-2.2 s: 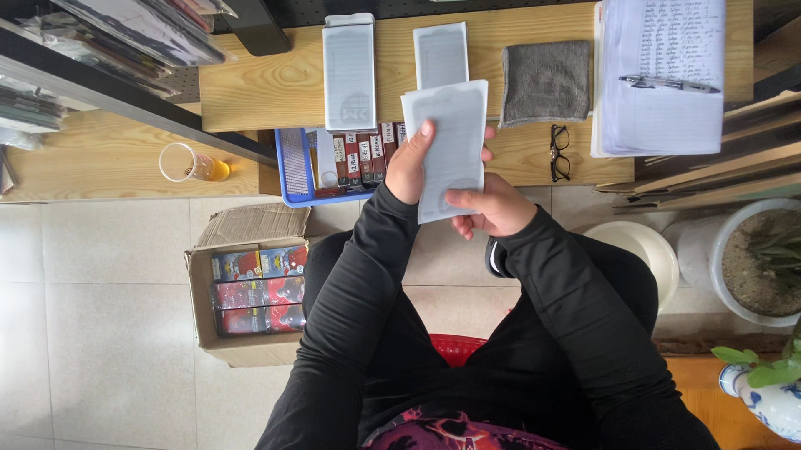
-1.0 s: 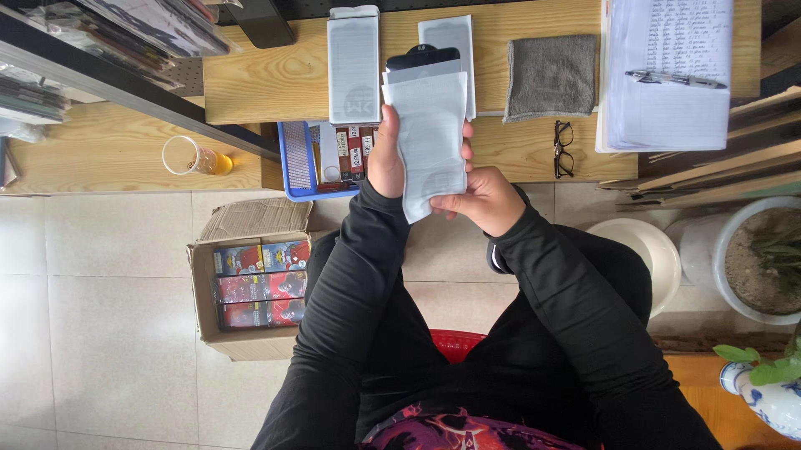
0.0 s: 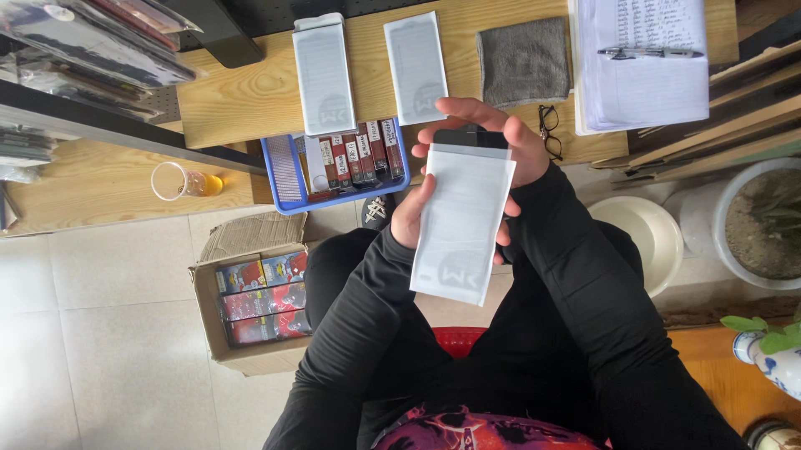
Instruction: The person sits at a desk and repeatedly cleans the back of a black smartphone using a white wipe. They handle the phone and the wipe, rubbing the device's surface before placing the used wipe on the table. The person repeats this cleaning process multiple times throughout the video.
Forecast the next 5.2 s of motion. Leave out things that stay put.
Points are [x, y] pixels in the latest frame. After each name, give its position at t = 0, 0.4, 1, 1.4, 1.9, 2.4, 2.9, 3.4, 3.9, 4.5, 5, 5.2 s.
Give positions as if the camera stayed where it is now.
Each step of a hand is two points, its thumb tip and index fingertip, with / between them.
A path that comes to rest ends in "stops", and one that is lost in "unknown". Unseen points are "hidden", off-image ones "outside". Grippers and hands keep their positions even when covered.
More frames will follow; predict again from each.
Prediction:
white paper sleeve: [461, 225] [456, 216] [469, 221] [484, 236] [450, 243] [427, 229] [432, 232] [355, 156] [417, 240] [392, 229] [420, 242] [424, 247]
black screen protector: [472, 138] [473, 129] [487, 126] [558, 101] [463, 159] [428, 154] [433, 157] [383, 139] [418, 166] [394, 150] [420, 169] [430, 176]
left hand: [424, 176]/[507, 193] [423, 167]/[507, 190] [444, 182]/[514, 184] [474, 202]/[531, 217] [426, 155]/[497, 167] [392, 128]/[455, 117] [397, 130]/[429, 118] [341, 116]/[396, 95] [384, 135]/[432, 122] [357, 126]/[403, 120] [385, 136]/[442, 126] [405, 141]/[459, 145]
right hand: [516, 128]/[441, 108] [519, 123]/[458, 98] [536, 95]/[469, 87] [655, 40]/[582, 26] [513, 80]/[459, 91] [479, 120]/[462, 69] [451, 166]/[427, 115] [404, 257]/[373, 214] [440, 197]/[408, 147] [411, 263]/[376, 210] [437, 205]/[405, 147] [455, 171]/[427, 112]

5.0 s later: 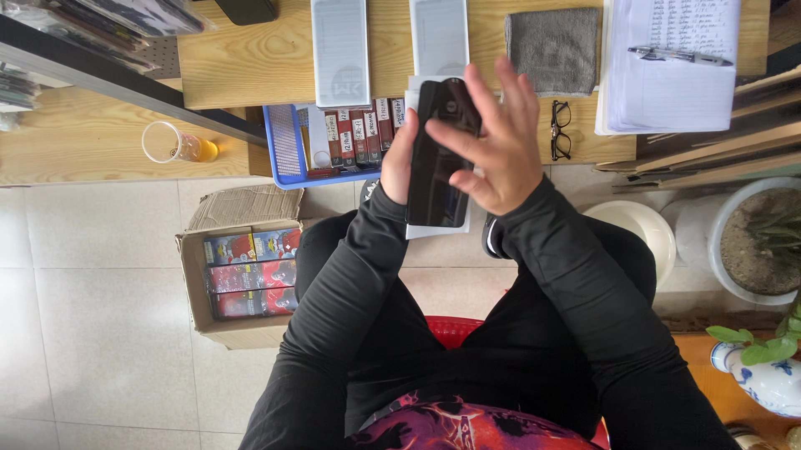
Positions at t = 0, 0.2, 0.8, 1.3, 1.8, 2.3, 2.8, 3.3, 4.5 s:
white paper sleeve: [436, 230] [436, 235] [375, 81] [434, 228] [430, 122] [434, 221] [432, 210] [406, 187] [390, 177]
black screen protector: [443, 154] [450, 162] [413, 129] [446, 154] [457, 163] [444, 145] [432, 129] [394, 108] [375, 105]
left hand: [410, 115]/[472, 110] [429, 122]/[483, 132] [373, 98]/[440, 100] [419, 119]/[461, 106] [441, 136]/[482, 138] [411, 125]/[468, 110] [397, 104]/[455, 88] [352, 85]/[411, 61] [317, 87]/[335, 41]
right hand: [460, 193]/[431, 128] [484, 159]/[458, 93] [419, 254]/[383, 204] [456, 193]/[426, 128] [487, 162]/[467, 90] [493, 149]/[488, 74] [481, 164]/[467, 86] [454, 193]/[434, 123] [462, 209]/[433, 151]

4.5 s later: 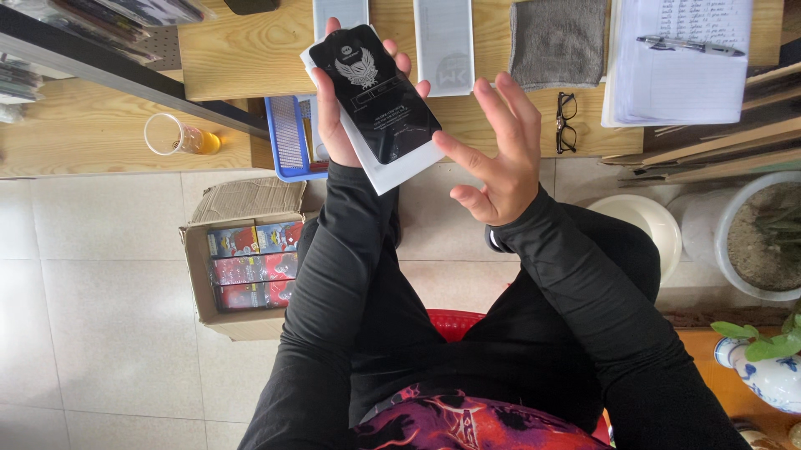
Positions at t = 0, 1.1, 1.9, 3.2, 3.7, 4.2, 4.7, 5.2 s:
white paper sleeve: [390, 169] [382, 150] [446, 154] [448, 140] [452, 143] stops
black screen protector: [376, 95] [394, 101] [464, 151] [514, 138] [515, 141] [509, 138] stops
left hand: [317, 77]/[335, 28] [352, 74]/[361, 37] [461, 127]/[470, 74] [466, 118]/[474, 117] [467, 118]/[468, 138] [461, 111]/[476, 114] [460, 109]/[466, 128] [459, 109]/[469, 122]
right hand: [463, 201]/[435, 142] [445, 234]/[413, 177] [494, 160]/[458, 105] [569, 85]/[506, 51] [570, 92]/[506, 58] [556, 92]/[503, 60] stops

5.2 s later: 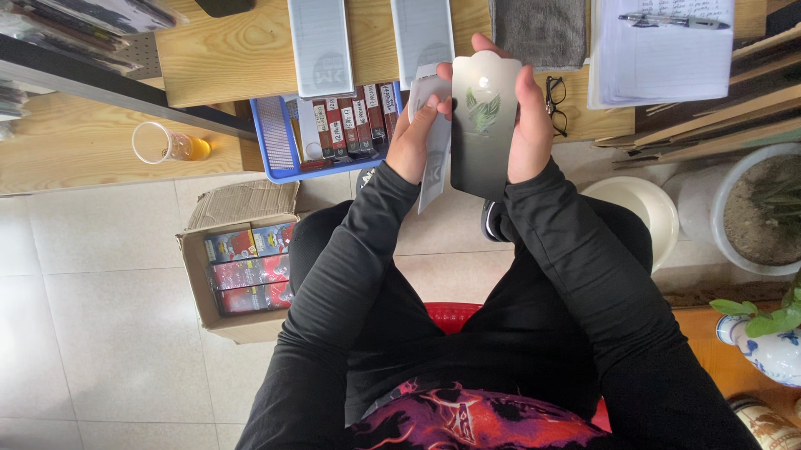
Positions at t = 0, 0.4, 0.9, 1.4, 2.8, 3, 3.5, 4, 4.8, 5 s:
white paper sleeve: [433, 139] [434, 140] [431, 138] [421, 128] [415, 192] stops
black screen protector: [483, 126] [483, 128] [484, 126] [487, 131] [416, 109] [419, 111] [419, 110] [413, 106] [406, 107] [408, 110]
left hand: [437, 101]/[448, 114] [436, 101]/[454, 98] [434, 101]/[448, 110] [420, 91]/[442, 92] [371, 99]/[447, 84] [374, 102]/[451, 86] [375, 96]/[447, 85] [371, 89]/[441, 76] [362, 93]/[443, 86] [357, 95]/[445, 89]
right hand: [528, 73]/[475, 47] [526, 80]/[475, 51] [534, 72]/[476, 44] [538, 73]/[476, 40] [497, 69]/[495, 103] [494, 68]/[489, 102] [475, 79]/[466, 108] [472, 86]/[462, 108] [462, 109]/[453, 127] [456, 116]/[443, 127]

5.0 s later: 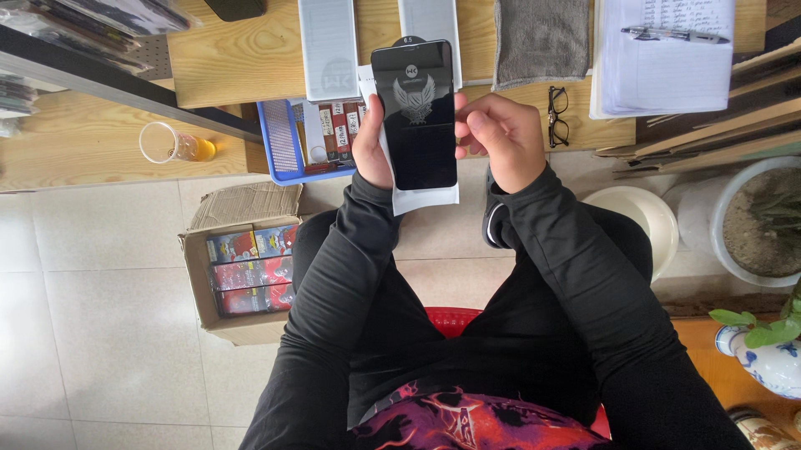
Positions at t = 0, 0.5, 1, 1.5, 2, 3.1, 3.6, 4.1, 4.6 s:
white paper sleeve: [419, 195] [425, 189] [449, 118] [452, 138] [452, 144] [435, 126] [439, 112] [452, 117] [456, 153]
black screen protector: [417, 114] [442, 116] [522, 108] [505, 129] [501, 139] [533, 66] [515, 68] [518, 78] [477, 76]
left hand: [367, 99]/[453, 94] [421, 114]/[457, 92] [445, 114]/[450, 108] [455, 127]/[445, 135] [462, 136]/[448, 143] [438, 108]/[437, 103] [447, 119]/[451, 104] [459, 121]/[457, 120] [463, 120]/[457, 128]
right hand: [464, 121]/[451, 131] [483, 102]/[487, 61] [553, 73]/[551, 17] [514, 103]/[517, 24] [507, 108]/[505, 28] [609, 39]/[582, 29] [561, 52]/[578, 26] [555, 55]/[589, 31] [476, 85]/[494, 41]

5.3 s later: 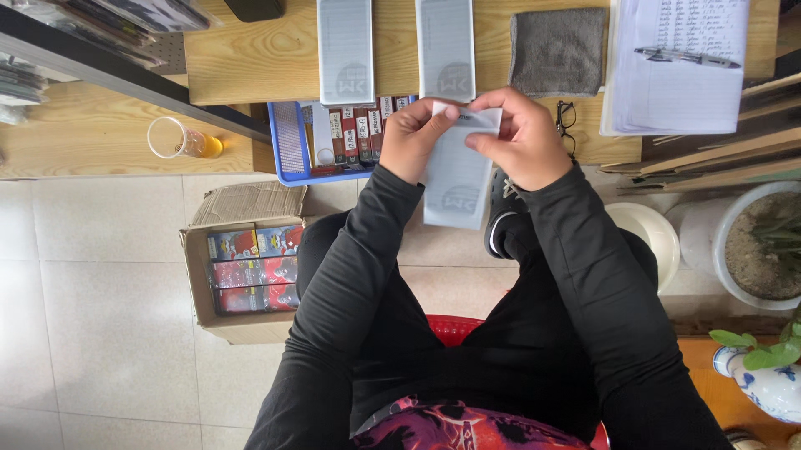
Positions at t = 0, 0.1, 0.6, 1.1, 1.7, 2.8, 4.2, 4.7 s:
white paper sleeve: [461, 166] [462, 154] [466, 161] [438, 136] [471, 98] [463, 156] [343, 52] [344, 41]
left hand: [459, 116]/[459, 119] [466, 132]/[466, 121] [477, 142]/[474, 131] [437, 101]/[432, 110] [444, 109]/[438, 116] [463, 119]/[462, 121] [327, 93]/[338, 57] [370, 83]/[340, 60]
right hand: [468, 142]/[473, 110] [475, 135]/[482, 107] [477, 127]/[476, 115] [438, 185]/[442, 182] [462, 131]/[452, 125] [483, 102]/[483, 128] [429, 153]/[425, 173] [418, 180]/[416, 180]

